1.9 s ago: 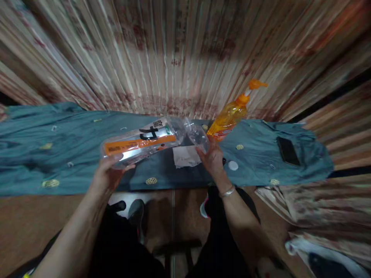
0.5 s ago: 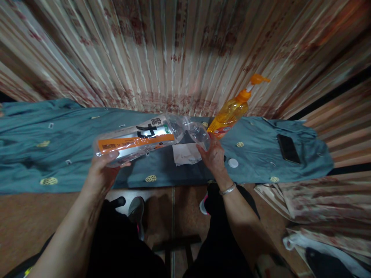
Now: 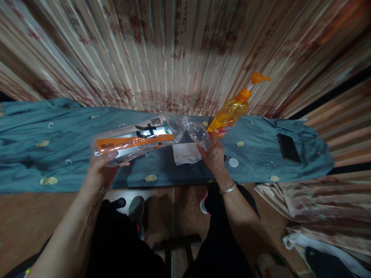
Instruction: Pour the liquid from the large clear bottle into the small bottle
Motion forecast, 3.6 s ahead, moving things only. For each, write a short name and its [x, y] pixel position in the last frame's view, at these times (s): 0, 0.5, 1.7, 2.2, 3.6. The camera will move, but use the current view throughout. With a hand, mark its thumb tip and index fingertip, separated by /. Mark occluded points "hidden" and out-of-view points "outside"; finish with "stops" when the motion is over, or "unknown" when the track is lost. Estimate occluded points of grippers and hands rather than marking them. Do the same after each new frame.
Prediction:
left hand: [121, 151]/[119, 134] [121, 151]/[118, 132] [121, 152]/[115, 133] [119, 152]/[115, 138] [116, 159]/[101, 134]

